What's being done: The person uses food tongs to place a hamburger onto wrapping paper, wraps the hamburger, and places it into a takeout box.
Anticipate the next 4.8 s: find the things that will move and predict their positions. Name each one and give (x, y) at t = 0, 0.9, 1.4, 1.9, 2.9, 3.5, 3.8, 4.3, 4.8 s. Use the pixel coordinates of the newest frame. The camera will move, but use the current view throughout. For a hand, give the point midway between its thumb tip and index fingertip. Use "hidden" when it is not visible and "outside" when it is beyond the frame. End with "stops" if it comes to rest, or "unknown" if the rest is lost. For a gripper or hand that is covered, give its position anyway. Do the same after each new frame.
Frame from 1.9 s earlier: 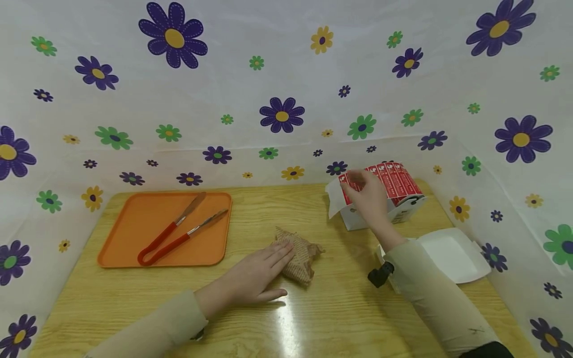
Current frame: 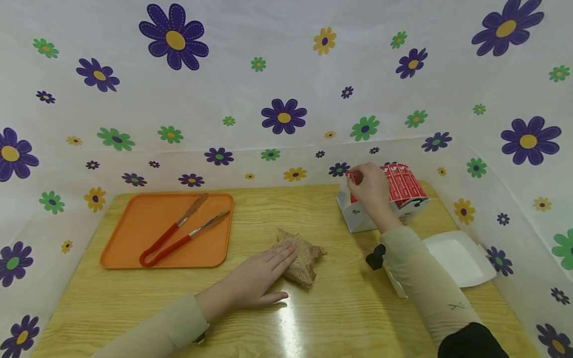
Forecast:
red sticker label: (352, 186) (350, 184) (353, 185) (354, 184) (337, 188) (309, 228) (302, 235) (298, 241) (297, 240)
right hand: (349, 176) (348, 179) (350, 173) (351, 171) (333, 176) (304, 216) (298, 225) (293, 232) (294, 230)

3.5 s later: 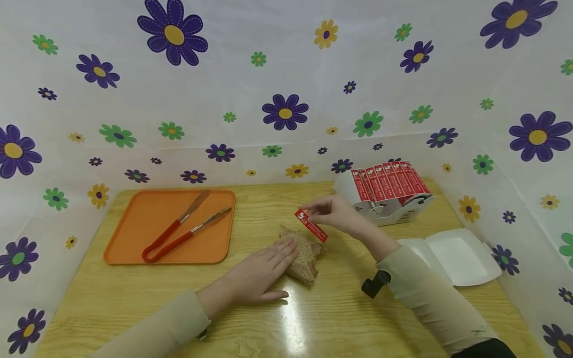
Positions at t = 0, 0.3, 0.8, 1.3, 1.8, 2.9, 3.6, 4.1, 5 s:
hamburger wrapped in brown paper: (302, 258) (302, 258) (302, 259) (301, 260) (297, 259) (290, 257) (286, 256) (289, 258) (291, 258)
red sticker label: (311, 226) (304, 232) (300, 239) (299, 238) (290, 236) (288, 242) stops
right hand: (306, 214) (300, 222) (294, 229) (296, 227) (300, 244) (298, 245) (294, 246) (304, 238) (436, 253)

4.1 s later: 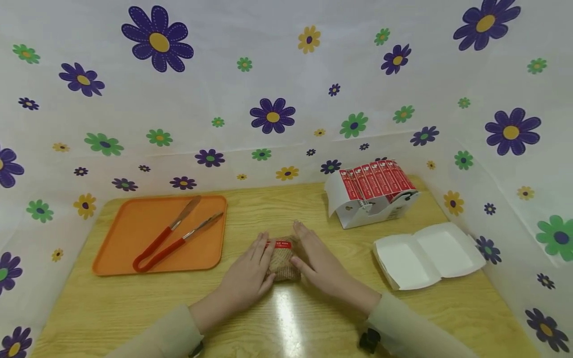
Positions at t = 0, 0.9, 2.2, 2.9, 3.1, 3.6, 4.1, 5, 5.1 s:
clamshell takeout burger box: (429, 256) (429, 256) (429, 256) (427, 256) (424, 256) (435, 251) (407, 217) (324, 236) (323, 238)
right hand: (296, 239) (423, 247) (438, 278) (432, 273) (429, 275) (445, 269) (427, 229) (348, 229) (346, 231)

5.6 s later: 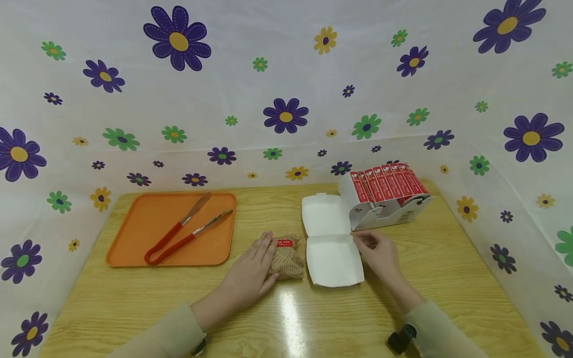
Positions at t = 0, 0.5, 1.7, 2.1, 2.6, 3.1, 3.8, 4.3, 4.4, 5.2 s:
hamburger wrapped in brown paper: (286, 258) (282, 260) (276, 260) (284, 249) (331, 249) (334, 262) stops
red sticker label: (285, 243) (285, 243) (277, 245) (286, 232) (331, 233) (334, 246) stops
clamshell takeout burger box: (331, 240) (326, 227) (326, 227) (326, 227) (326, 227) (327, 231) stops
left hand: (280, 254) (273, 251) (267, 253) (277, 244) (319, 244) (325, 253) stops
right hand: (355, 235) (320, 234) (287, 255) (297, 244) (339, 244) (339, 257) (350, 254) stops

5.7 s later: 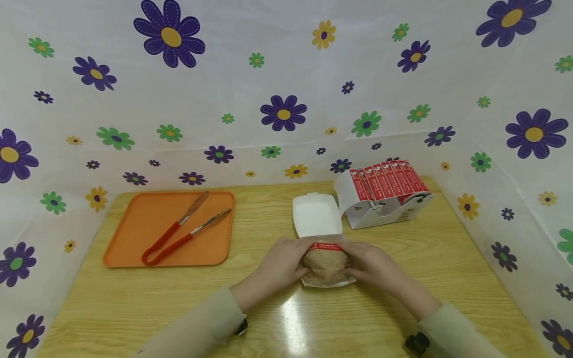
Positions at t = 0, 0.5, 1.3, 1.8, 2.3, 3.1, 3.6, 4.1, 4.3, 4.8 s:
clamshell takeout burger box: (321, 234) (313, 235) (315, 238) (315, 237) (315, 235) (319, 244) (318, 260) stops
left hand: (313, 252) (304, 252) (293, 232) (289, 222) (289, 215) (296, 227) (296, 248) (296, 264) stops
right hand: (340, 253) (332, 252) (342, 233) (337, 226) (337, 220) (348, 224) (346, 243) (342, 259) (339, 265) (338, 268)

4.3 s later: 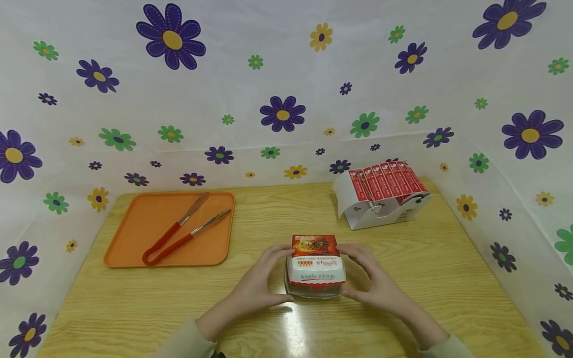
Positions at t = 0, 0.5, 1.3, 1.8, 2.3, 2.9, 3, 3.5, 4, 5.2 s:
clamshell takeout burger box: (315, 266) (317, 263) (317, 264) (317, 262) (311, 260) (307, 252) (308, 252) (306, 249) (305, 250) (302, 253)
left hand: (296, 271) (298, 267) (302, 269) (302, 267) (296, 252) (304, 240) (307, 239) (306, 238) (306, 240) (302, 241)
right hand: (337, 265) (337, 269) (337, 272) (336, 268) (332, 255) (325, 243) (325, 241) (314, 233) (318, 236) (313, 237)

